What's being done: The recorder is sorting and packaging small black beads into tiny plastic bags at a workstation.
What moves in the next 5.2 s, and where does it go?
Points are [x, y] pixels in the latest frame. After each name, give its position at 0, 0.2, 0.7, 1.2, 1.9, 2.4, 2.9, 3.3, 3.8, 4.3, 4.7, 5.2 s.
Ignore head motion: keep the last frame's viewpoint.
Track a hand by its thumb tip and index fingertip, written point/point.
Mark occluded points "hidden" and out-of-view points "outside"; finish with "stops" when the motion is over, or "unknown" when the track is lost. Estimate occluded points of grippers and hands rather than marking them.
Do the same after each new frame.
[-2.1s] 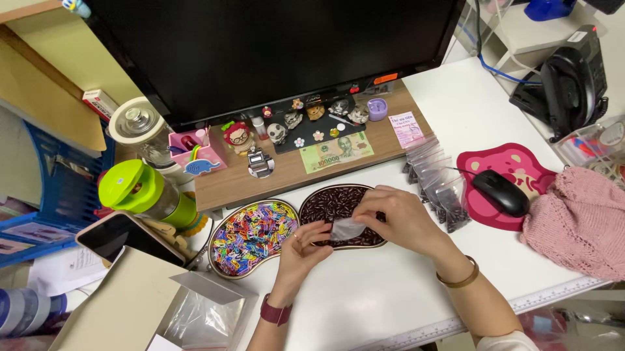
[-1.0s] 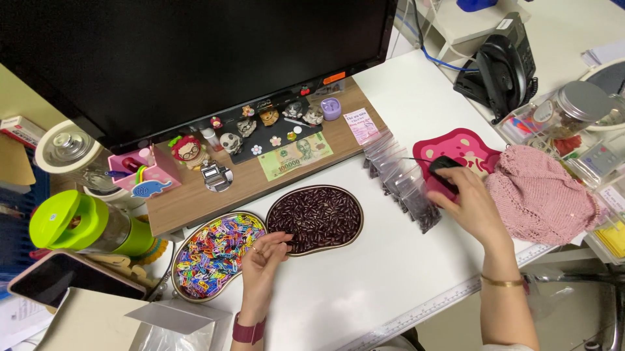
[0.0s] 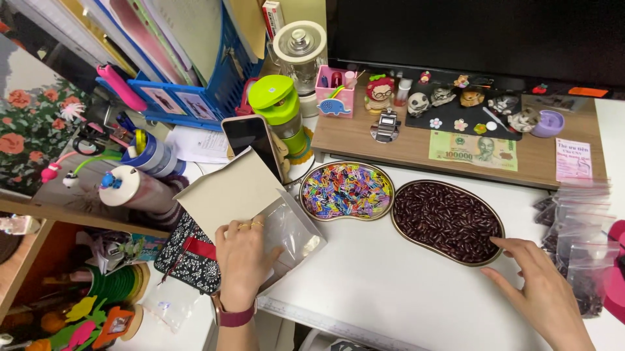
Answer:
small clear zip bag: hidden hidden [411, 249] [419, 212] [432, 190] [426, 210] [423, 211] [436, 189] [425, 192] [430, 207] [409, 209] [400, 213]
left hand: [278, 248]/[260, 220] [267, 246]/[272, 221] [391, 242]/[388, 223] [416, 209]/[416, 196] [425, 208]/[411, 174] [432, 213]/[418, 178] [432, 215]/[419, 180] [418, 209]/[413, 186] [419, 211]/[427, 179] [445, 223]/[447, 185] [428, 221]/[421, 196] [414, 228]/[405, 200]
right hand: [484, 273]/[498, 244] [482, 275]/[495, 244] [395, 299]/[416, 268] [426, 236]/[430, 221] [429, 221]/[437, 205] [446, 220]/[436, 220] [440, 222]/[430, 220] [441, 206]/[434, 210] [444, 208]/[445, 210] [441, 212]/[443, 209] [459, 209]/[460, 198] [437, 232]/[435, 205]

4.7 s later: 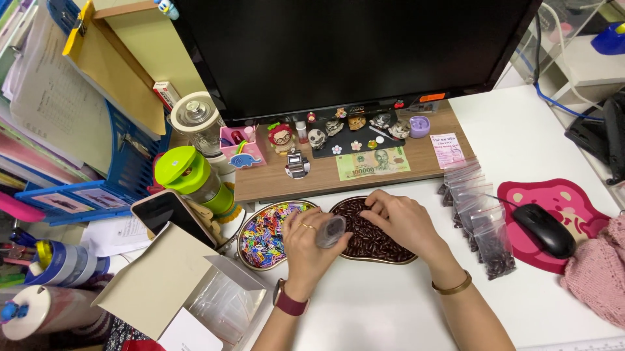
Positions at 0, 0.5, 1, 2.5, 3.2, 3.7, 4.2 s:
right hand: [370, 217]/[369, 206] [370, 241]/[360, 217] [359, 227]/[356, 223] [359, 221]/[355, 216] [366, 225]/[368, 227] [346, 232]/[343, 231] [357, 244]/[357, 233]

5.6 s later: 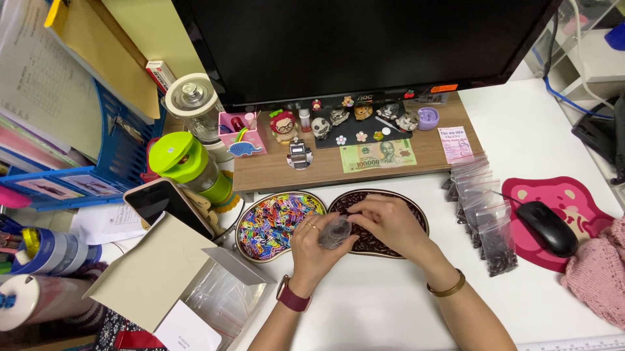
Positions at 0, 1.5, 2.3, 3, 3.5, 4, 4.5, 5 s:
right hand: [352, 220]/[348, 212] [362, 226]/[362, 221] [355, 215]/[350, 212] [367, 225]/[370, 225] [358, 235]/[355, 217] [359, 226]/[362, 226] [358, 213]/[354, 211] [357, 230]/[356, 227]

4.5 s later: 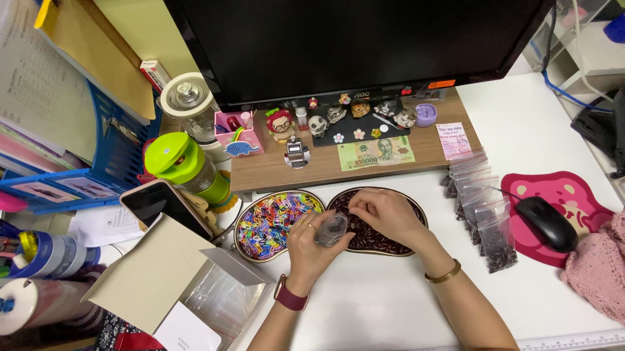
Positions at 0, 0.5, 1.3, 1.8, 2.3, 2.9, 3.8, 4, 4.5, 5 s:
right hand: [358, 211]/[353, 209] [357, 228]/[356, 225] [365, 229]/[367, 225] [353, 215]/[348, 212] [357, 228]/[357, 219] [347, 221]/[340, 215] [362, 230]/[363, 217] [362, 227]/[368, 226] [355, 223]/[349, 221] [362, 213]/[358, 207]

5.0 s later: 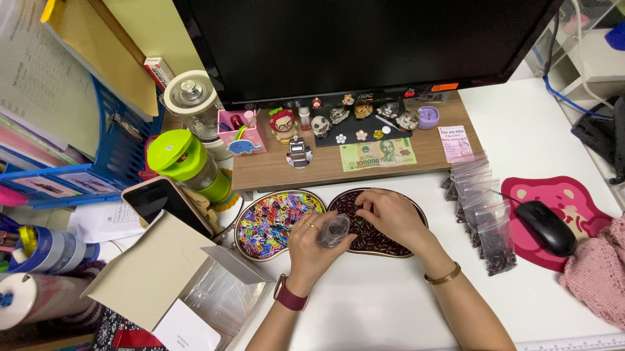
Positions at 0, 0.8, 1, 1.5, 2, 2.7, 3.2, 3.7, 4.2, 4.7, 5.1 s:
right hand: [364, 213]/[360, 206] [365, 216]/[365, 213] [353, 218]/[346, 213] [370, 225]/[373, 224] [375, 228]/[383, 226] [369, 218]/[364, 209] [367, 221]/[369, 220] [363, 225]/[363, 216] [362, 221]/[361, 215] [344, 224]/[338, 220] [361, 213]/[357, 205]

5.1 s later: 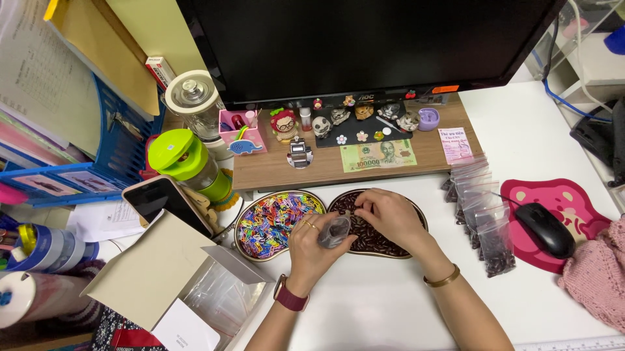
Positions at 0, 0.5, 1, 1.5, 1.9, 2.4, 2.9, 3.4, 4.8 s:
right hand: [362, 214]/[358, 206] [359, 230]/[358, 228] [351, 222]/[344, 218] [361, 216]/[357, 206] [368, 228]/[369, 221] [361, 219]/[355, 216] [344, 230]/[339, 224] [367, 221]/[366, 211] [360, 218]/[355, 215]

